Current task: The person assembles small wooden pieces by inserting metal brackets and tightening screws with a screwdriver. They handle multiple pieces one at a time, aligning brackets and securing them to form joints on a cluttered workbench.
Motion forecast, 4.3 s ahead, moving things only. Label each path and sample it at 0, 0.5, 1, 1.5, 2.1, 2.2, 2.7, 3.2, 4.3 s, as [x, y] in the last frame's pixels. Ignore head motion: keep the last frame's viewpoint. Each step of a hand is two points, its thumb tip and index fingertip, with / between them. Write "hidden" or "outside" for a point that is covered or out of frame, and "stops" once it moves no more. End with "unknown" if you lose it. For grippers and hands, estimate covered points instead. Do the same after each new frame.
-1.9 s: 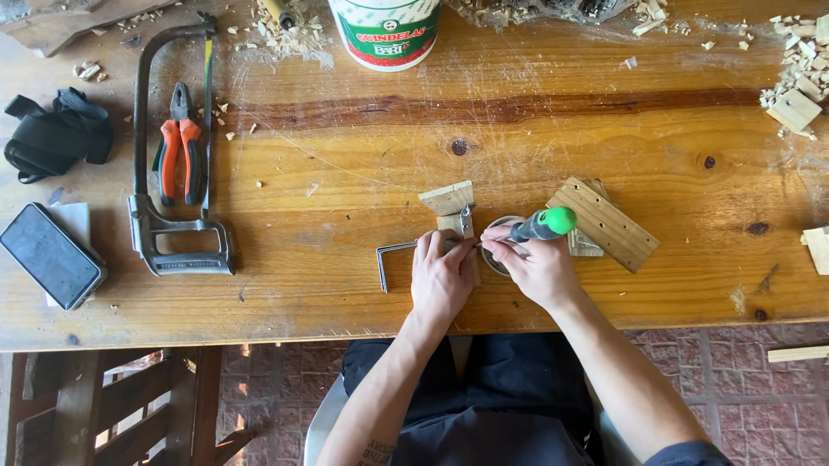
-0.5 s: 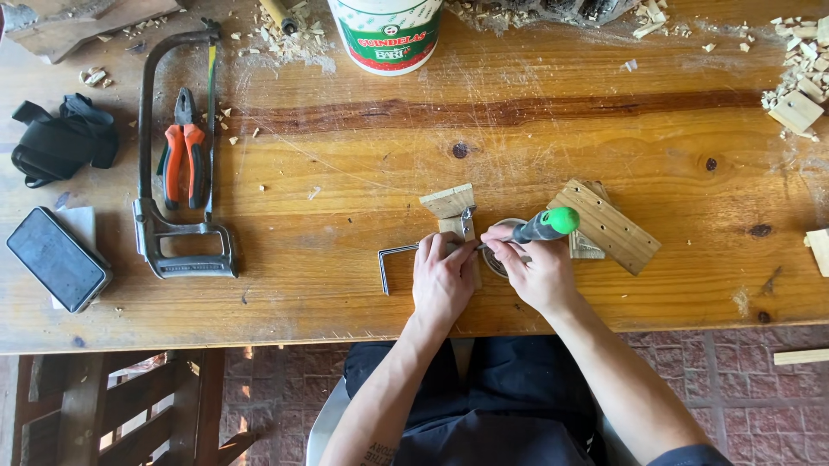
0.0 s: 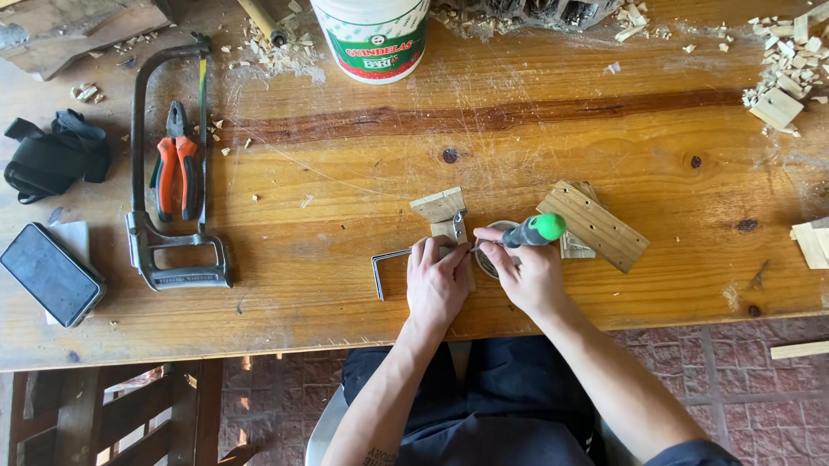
green-capped screwdriver: [525, 234] [506, 235] [499, 235] [514, 226] [496, 258] [500, 250] [535, 207] [489, 206] [562, 241]
drilled wooden slat: [438, 205] [438, 206] [437, 205] [439, 204] [438, 205] [438, 204] [438, 204] [428, 207] [437, 229]
drilled wooden slat: [452, 246] [452, 247] [452, 247] [453, 245] [452, 249] [452, 249] [451, 250] [453, 250] [468, 279]
metal angle bracket: [460, 225] [459, 226] [459, 225] [460, 224] [459, 225] [459, 225] [460, 225] [458, 225] [465, 241]
right hand: [484, 240]/[478, 228] [469, 244]/[465, 242] [475, 247]/[471, 238] [489, 240]/[477, 231] [470, 255]/[467, 245] [474, 248]/[474, 240] [527, 238]/[518, 236] [472, 256]/[486, 251] [511, 240]/[513, 234]

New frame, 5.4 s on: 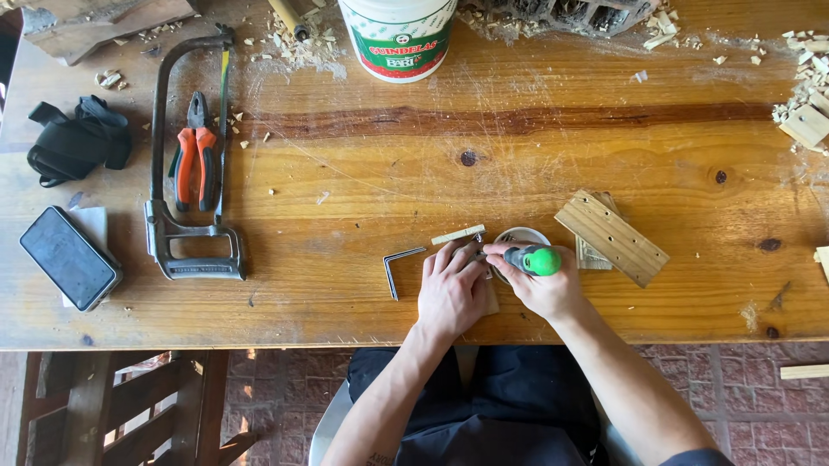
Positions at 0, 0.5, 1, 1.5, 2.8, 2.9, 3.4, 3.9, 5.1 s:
green-capped screwdriver: [522, 259] [522, 242] [530, 244] [517, 252] [541, 195] [532, 202] [500, 211] [500, 213] [552, 174]
drilled wooden slat: [457, 234] [457, 233] [459, 233] [459, 232] [457, 235] [455, 236] [455, 237] [457, 236] [554, 197]
left hand: [482, 275]/[488, 266] [482, 275]/[488, 266] [483, 274]/[487, 265] [482, 274]/[487, 265] [480, 275]/[488, 257] [479, 273]/[489, 257] [480, 273]/[488, 267] [481, 274]/[485, 272] [484, 266]/[464, 230]
right hand: [488, 253]/[488, 253] [495, 248]/[483, 236] [495, 245]/[489, 241] [499, 250]/[505, 233] [535, 227]/[529, 226] [505, 240]/[521, 238] [484, 254]/[505, 253] [491, 253]/[504, 249] [502, 224]/[518, 237]

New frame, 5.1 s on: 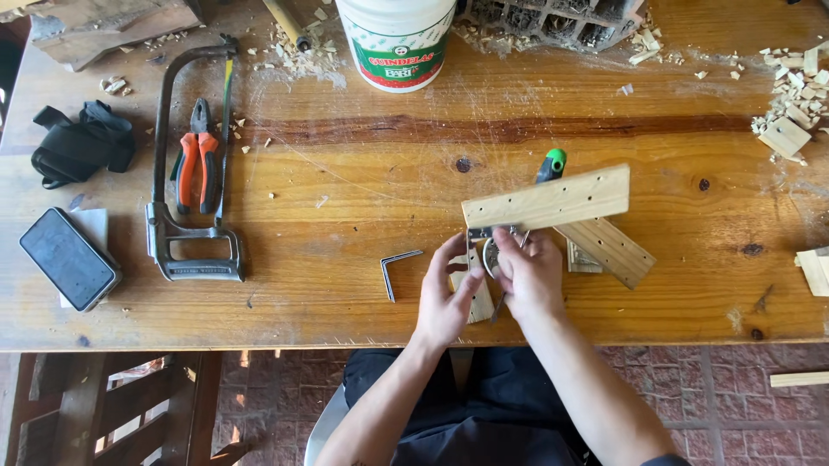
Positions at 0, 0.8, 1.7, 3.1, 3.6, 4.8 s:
green-capped screwdriver: [544, 179] [517, 254] [551, 257] [491, 227] [502, 224] [517, 217]
drilled wooden slat: [547, 201] [466, 257] [473, 296] [474, 276] stops
metal angle bracket: [477, 236] [404, 244] [456, 251] [454, 226] stops
left hand: [479, 266]/[460, 232] [406, 234]/[408, 227] [444, 267]/[450, 258] [459, 257]/[461, 245] stops
right hand: [497, 226]/[512, 239] [513, 294]/[507, 276] [499, 270]/[499, 262] [463, 238]/[461, 230] [474, 237]/[474, 229] [491, 231]/[473, 221]

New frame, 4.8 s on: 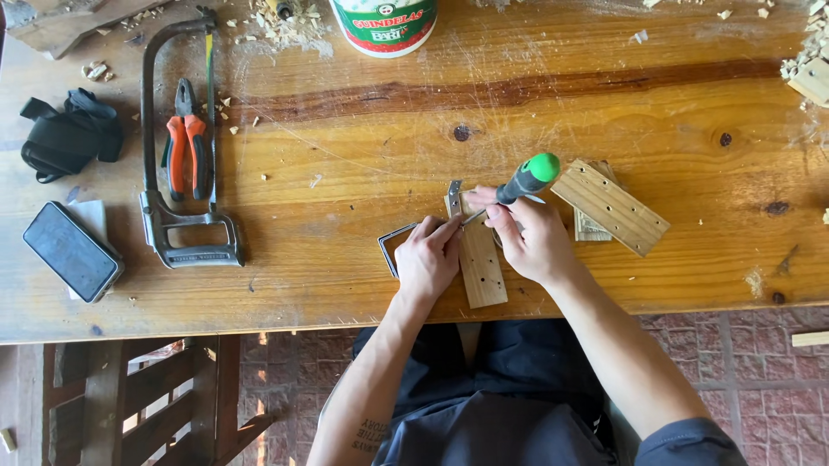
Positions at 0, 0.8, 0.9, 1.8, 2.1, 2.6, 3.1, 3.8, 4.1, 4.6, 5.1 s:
green-capped screwdriver: [516, 188] [546, 188] [564, 182] [606, 180] [564, 203] [543, 212] [532, 202] [539, 200] [525, 198] [542, 206] [559, 223]
drilled wooden slat: [478, 250] [479, 249] [477, 249] [482, 263] [484, 272] [483, 271] [484, 272] [484, 272] [484, 273] [485, 273] [491, 266]
metal angle bracket: [455, 199] [455, 202] [455, 202] [463, 217] [470, 228] [469, 229] [469, 225] [470, 222] [470, 225] [468, 221] [459, 219]
left hand: [460, 232]/[462, 217] [467, 234]/[464, 225] [480, 244]/[482, 236] [460, 228]/[461, 221] [468, 241]/[467, 233] [470, 241]/[466, 231] [468, 240]/[467, 231] [468, 239]/[467, 230] [469, 240]/[467, 231] [469, 238]/[467, 231] [469, 232]/[463, 227]
right hand: [488, 204]/[469, 195] [498, 202]/[499, 194] [510, 199]/[511, 190] [545, 198]/[546, 189] [516, 214]/[519, 207] [495, 218]/[501, 218] [495, 218]/[485, 210] [493, 216]/[496, 209] [492, 216]/[483, 207] [506, 217]/[497, 207] [521, 231]/[512, 226]

